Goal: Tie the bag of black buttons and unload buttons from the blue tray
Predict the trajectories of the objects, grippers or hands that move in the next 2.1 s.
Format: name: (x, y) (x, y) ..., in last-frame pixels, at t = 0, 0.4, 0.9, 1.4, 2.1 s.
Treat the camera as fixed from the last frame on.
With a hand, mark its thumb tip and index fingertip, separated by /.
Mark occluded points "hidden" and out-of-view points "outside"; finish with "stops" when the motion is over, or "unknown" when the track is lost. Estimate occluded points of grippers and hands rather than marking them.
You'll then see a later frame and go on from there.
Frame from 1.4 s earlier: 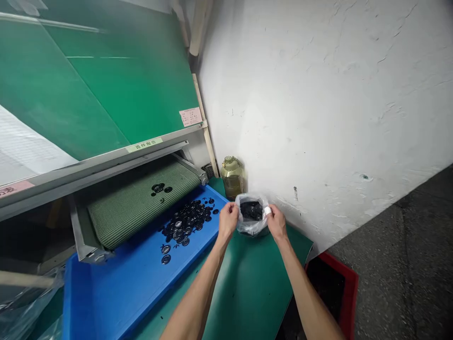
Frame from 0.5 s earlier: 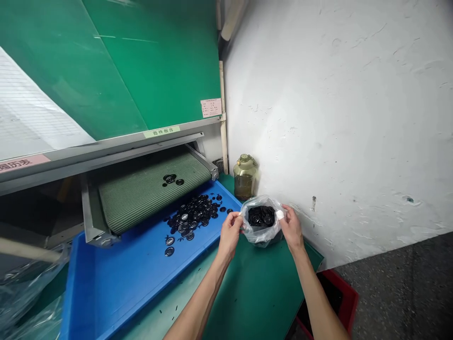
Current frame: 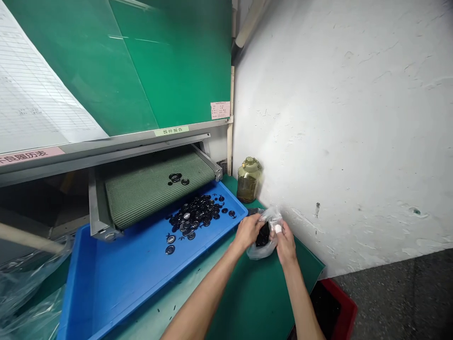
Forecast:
left hand: (265, 224)/(263, 225) (251, 215)/(251, 216) (254, 240)/(247, 236) unknown
right hand: (275, 225)/(275, 220) (286, 225)/(283, 226) (279, 235)/(282, 232) (277, 240)/(281, 236) (217, 251)/(210, 253)

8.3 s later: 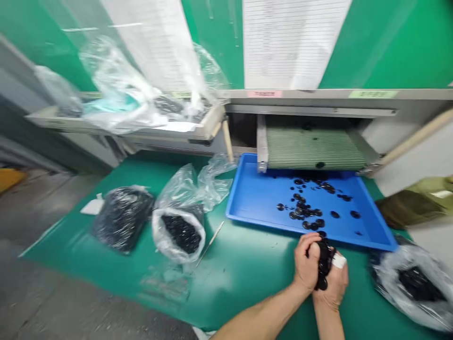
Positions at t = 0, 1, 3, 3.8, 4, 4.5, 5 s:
handful of black buttons: (323, 262) (295, 257) (295, 257) (295, 257) (295, 257) (295, 257) hidden
handful of black buttons: (308, 206) (308, 206) (308, 206) (308, 206) (298, 195) (305, 189) (302, 242)
left hand: (312, 242)/(319, 240) (245, 257)/(253, 250) (231, 219)/(229, 210) (281, 171)/(283, 175) (289, 169)/(290, 172) (300, 178)/(301, 180) (295, 226)/(302, 231)
right hand: (320, 253)/(319, 248) (314, 252)/(310, 243) (341, 202)/(336, 197) (308, 173)/(305, 173) (292, 170)/(289, 172) (306, 180)/(301, 182) (307, 232)/(298, 229)

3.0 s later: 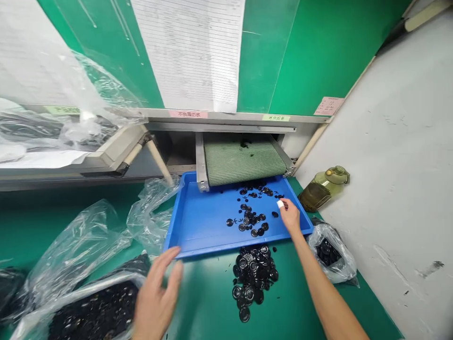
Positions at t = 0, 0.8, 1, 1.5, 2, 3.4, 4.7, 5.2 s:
large open bag of black buttons: (92, 310) (92, 310) (92, 310) (92, 310) (92, 310) (123, 307) (108, 314) (108, 314)
handful of black buttons: (251, 212) (251, 212) (247, 209) (249, 204) (252, 261) hidden hidden hidden
left hand: (169, 267)/(169, 253) (230, 186)/(233, 189) (238, 182)/(239, 186) (245, 192)/(248, 193) (245, 245)/(253, 246) outside unknown
right hand: (280, 205)/(277, 201) (254, 183)/(252, 183) (241, 184)/(238, 185) (251, 193)/(249, 194) (257, 246)/(251, 245) (138, 282)/(134, 266) (277, 220)/(272, 212) (250, 224)/(247, 215)

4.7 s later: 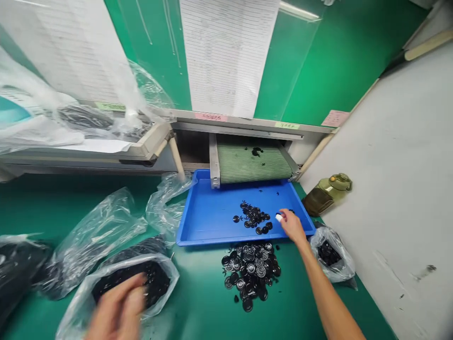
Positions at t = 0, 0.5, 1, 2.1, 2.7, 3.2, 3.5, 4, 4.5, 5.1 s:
handful of black buttons: hidden (250, 203) (250, 203) (250, 208) (250, 217) (251, 227) (254, 250) hidden hidden hidden
right hand: (281, 219)/(276, 212) (255, 222)/(252, 214) (261, 225)/(254, 212) (290, 215)/(286, 211) unknown

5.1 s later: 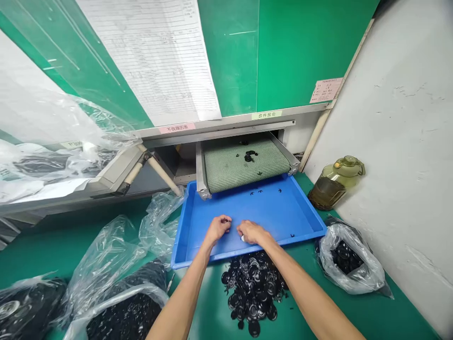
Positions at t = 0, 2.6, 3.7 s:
left hand: (231, 222)/(233, 222) (213, 306)/(221, 296) (223, 308)/(228, 298)
right hand: (247, 238)/(241, 238) (263, 247)/(266, 238) (274, 295)/(267, 283)

